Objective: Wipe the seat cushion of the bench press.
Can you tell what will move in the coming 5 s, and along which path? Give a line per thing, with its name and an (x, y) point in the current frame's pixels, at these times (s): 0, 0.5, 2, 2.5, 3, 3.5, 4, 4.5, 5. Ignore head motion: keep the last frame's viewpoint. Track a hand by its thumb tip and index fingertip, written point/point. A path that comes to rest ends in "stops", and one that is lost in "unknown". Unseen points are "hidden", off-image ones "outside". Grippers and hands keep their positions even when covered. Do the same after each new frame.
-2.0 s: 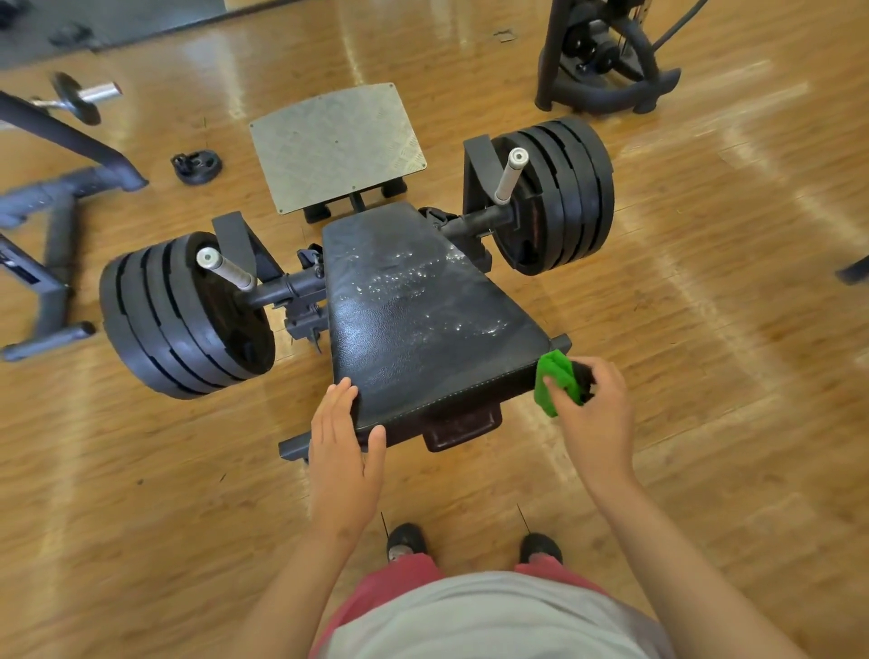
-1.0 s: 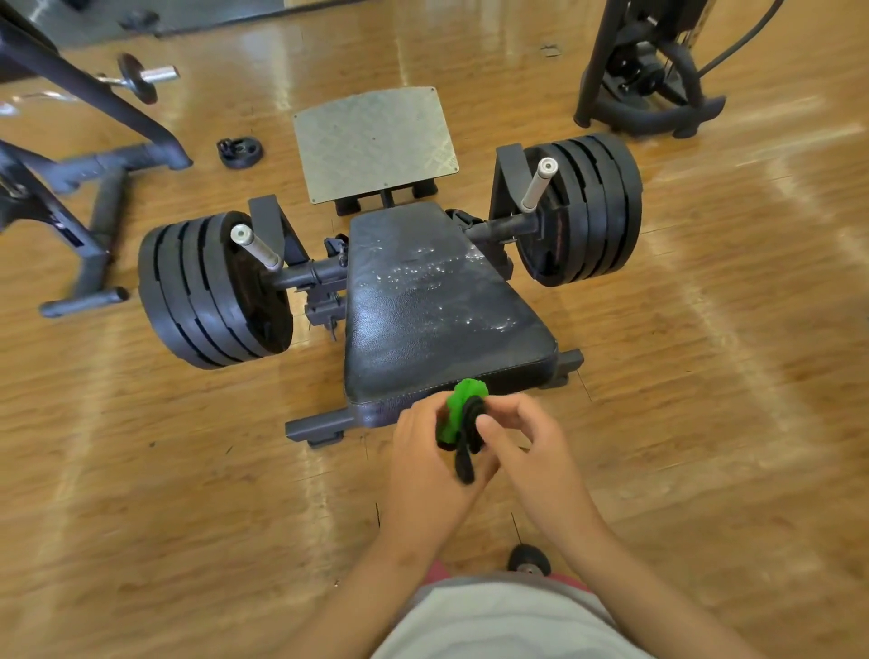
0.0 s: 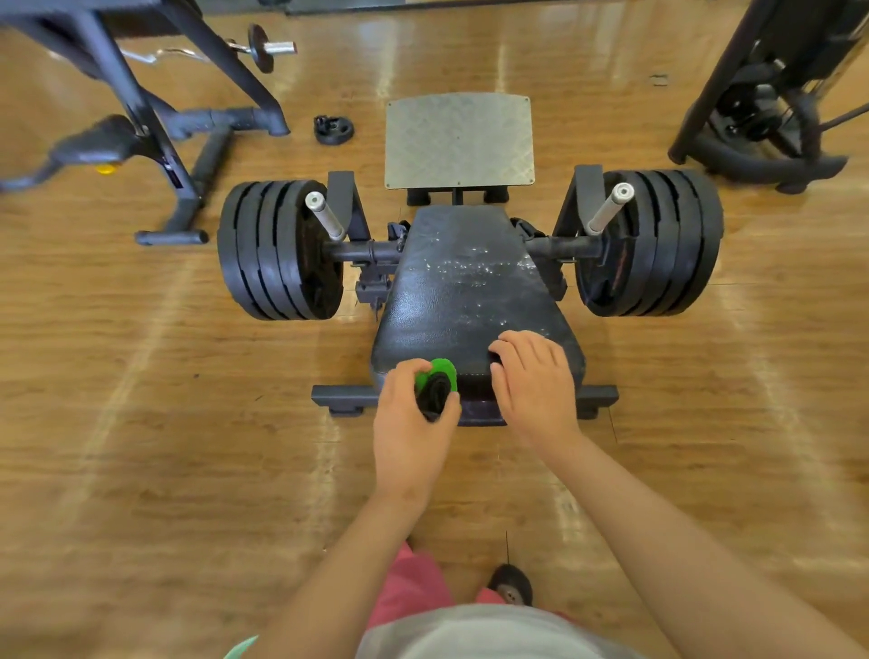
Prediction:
green scrubbing sponge with black grip: (436, 386) (392, 394) (415, 400) (476, 402) (356, 388) (367, 390) (355, 372) (352, 382) (355, 380)
left hand: (454, 396)/(437, 370) (404, 397)/(387, 381) (427, 399)/(415, 387) (486, 402)/(474, 393) (363, 381)/(353, 371) (368, 380)/(366, 365) (358, 354)/(344, 348) (359, 379)/(353, 360) (366, 371)/(361, 363)
right hand: (498, 358)/(496, 352) (499, 360)/(499, 351) (498, 368)/(495, 350) (506, 365)/(498, 349) (489, 378)/(497, 352) (489, 375)/(498, 348) (490, 376)/(499, 346) (485, 377)/(493, 355) (421, 349)/(429, 351)

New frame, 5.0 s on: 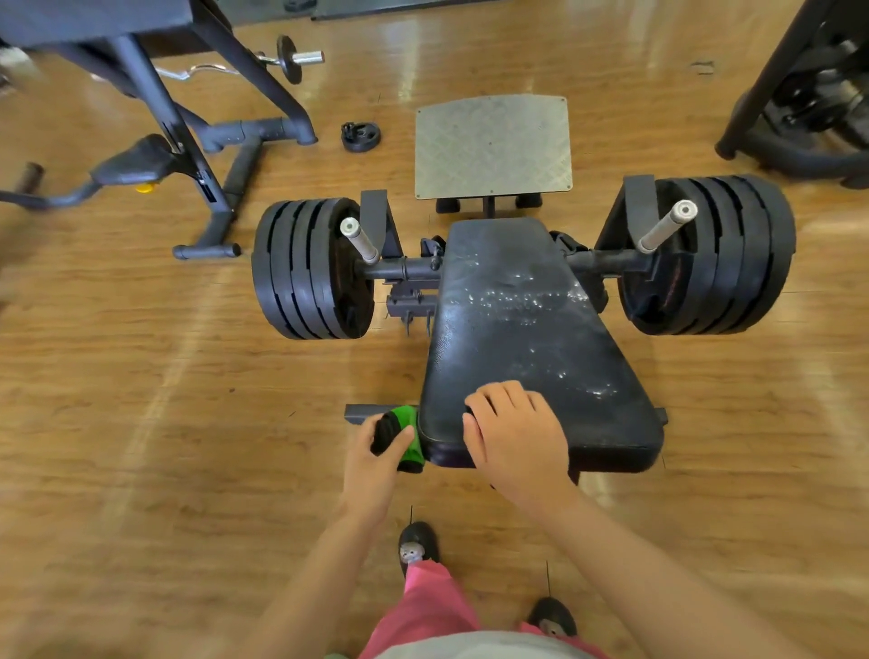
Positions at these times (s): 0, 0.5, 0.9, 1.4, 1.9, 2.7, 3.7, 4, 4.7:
green scrubbing sponge with black grip: (399, 436) (406, 403) (404, 418) (407, 439) (404, 409) (407, 389) (414, 356) (411, 376) (418, 349)
left hand: (411, 427)/(405, 416) (414, 400)/(414, 390) (414, 417)/(415, 402) (417, 431)/(421, 416) (414, 400)/(413, 391) (416, 385)/(416, 375) (423, 354)/(422, 344) (418, 379)/(418, 363) (426, 352)/(423, 339)
right hand: (474, 410)/(480, 407) (475, 410)/(477, 401) (474, 409)/(477, 401) (476, 410)/(477, 403) (475, 411)/(476, 403) (478, 410)/(478, 401) (485, 381)/(482, 396) stops

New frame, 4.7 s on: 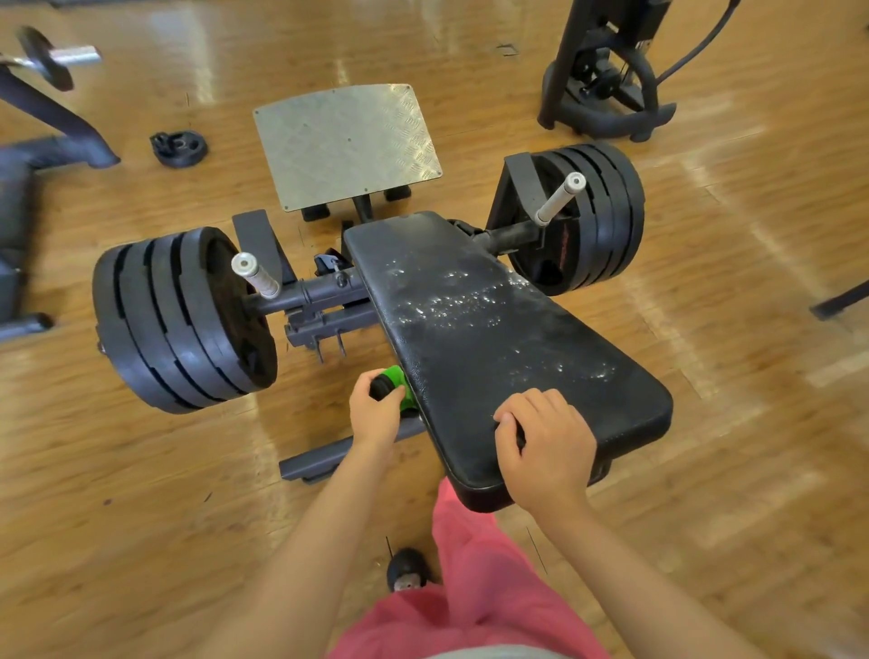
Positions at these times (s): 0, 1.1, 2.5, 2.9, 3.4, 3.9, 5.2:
green scrubbing sponge with black grip: (394, 387) (393, 389) (396, 391) (392, 386) (389, 374) (384, 357) (386, 368)
left hand: (403, 388)/(396, 375) (402, 387)/(393, 375) (402, 384)/(396, 374) (401, 378)/(393, 369) (392, 368)/(387, 357) (390, 359)/(385, 347) (390, 366)/(385, 354)
right hand: (512, 409)/(502, 422) (511, 412)/(500, 425) (473, 410)/(469, 410) (435, 365)/(425, 356) (425, 360)/(420, 352) (430, 364)/(422, 354) (409, 384)/(426, 370)

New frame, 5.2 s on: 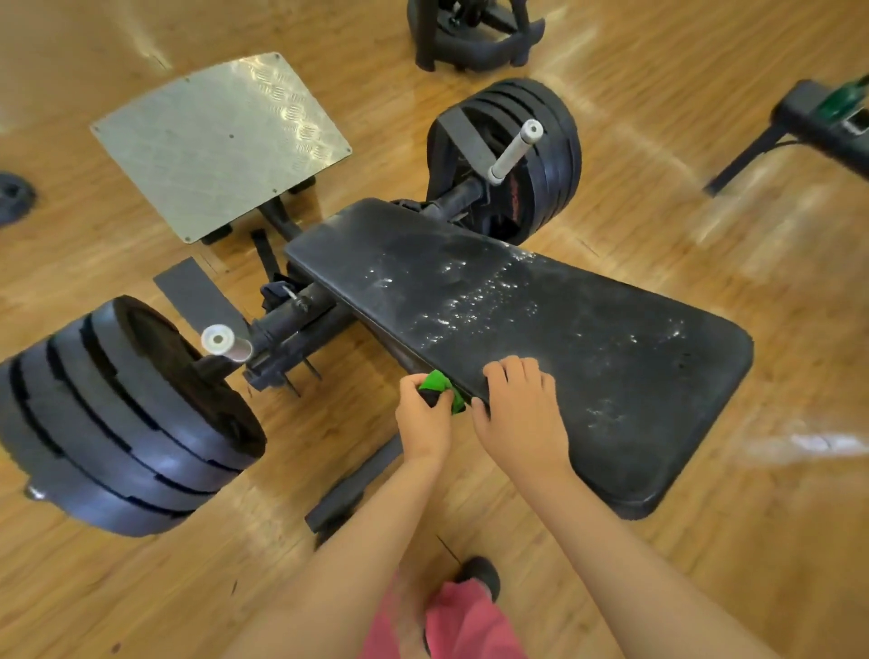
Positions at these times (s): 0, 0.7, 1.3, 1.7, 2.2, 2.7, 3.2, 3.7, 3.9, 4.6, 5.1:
green scrubbing sponge with black grip: (440, 391) (398, 350) (427, 378) (424, 375) (375, 332) (410, 369) (417, 381) (404, 373) (407, 367) (382, 340) (356, 319)
left hand: (444, 388)/(433, 377) (403, 350)/(394, 339) (435, 377)/(426, 363) (431, 375)/(423, 362) (383, 330)/(373, 320) (420, 365)/(409, 353) (438, 387)/(430, 373) (417, 373)/(411, 356) (418, 362)/(408, 354) (392, 332)/(380, 327) (365, 312)/(357, 304)
right hand: (478, 403)/(493, 382) (486, 405)/(491, 369) (485, 400)/(489, 370) (463, 390)/(487, 370) (474, 367)/(492, 364) (472, 356)/(488, 359) (470, 356)/(480, 375) (449, 364)/(466, 377) (436, 356)/(448, 370) (428, 340)/(428, 352) (427, 339)/(429, 348)

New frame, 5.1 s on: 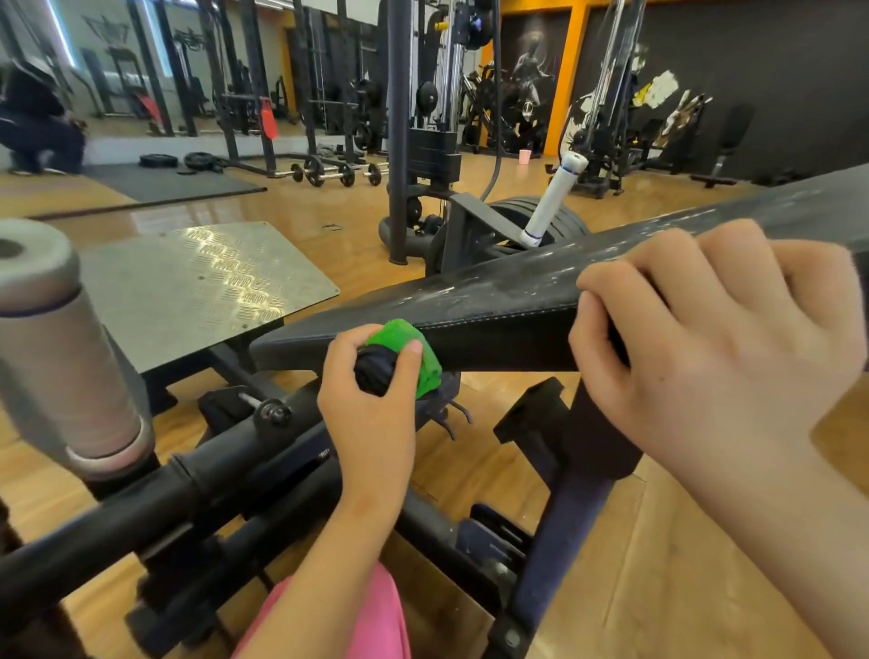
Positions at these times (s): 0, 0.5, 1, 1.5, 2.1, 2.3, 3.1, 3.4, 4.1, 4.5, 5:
green scrubbing sponge with black grip: (395, 361) (468, 374) (358, 375) (380, 365) (389, 349) (367, 352) (390, 377) (324, 377) (329, 357) (325, 362) (270, 361)
left hand: (416, 341)/(396, 326) (490, 357)/(465, 337) (372, 359)/(354, 344) (401, 350)/(381, 332) (408, 333)/(390, 314) (382, 336)/(366, 321) (402, 360)/(387, 343) (331, 362)/(320, 350) (337, 346)/(327, 327) (332, 349)/(322, 330) (281, 349)/(260, 343)
right hand: (629, 270)/(632, 310) (628, 272)/(627, 298) (473, 369)/(473, 347) (487, 325)/(471, 294) (485, 325)/(470, 293) (487, 326)/(472, 294) (488, 326)/(472, 296) (487, 333)/(473, 293) (488, 335)/(472, 296) (488, 338)/(473, 295) (484, 344)/(473, 295)

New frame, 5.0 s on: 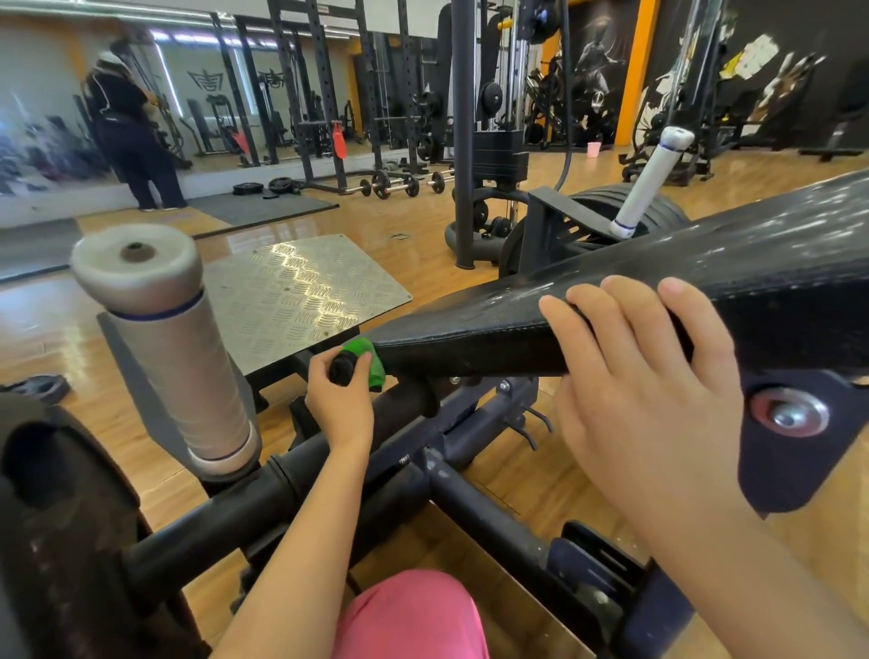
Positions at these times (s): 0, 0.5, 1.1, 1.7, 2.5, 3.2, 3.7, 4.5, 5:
green scrubbing sponge with black grip: (356, 365) (405, 350) (367, 367) (337, 364) (325, 361) (331, 360) (343, 371) (407, 370) (487, 347)
left hand: (366, 353)/(346, 347) (424, 335)/(407, 319) (379, 364)/(360, 347) (349, 364)/(328, 352) (331, 360)/(334, 347) (332, 363)/(329, 349) (350, 370)/(335, 363) (415, 358)/(397, 343) (508, 342)/(488, 317)
right hand: (601, 342)/(584, 286) (595, 342)/(580, 292) (594, 343)/(580, 291) (594, 345)/(580, 289) (580, 341)/(565, 293) (577, 339)/(561, 296) (576, 337)/(563, 295) (588, 342)/(565, 303) (568, 366)/(556, 318)

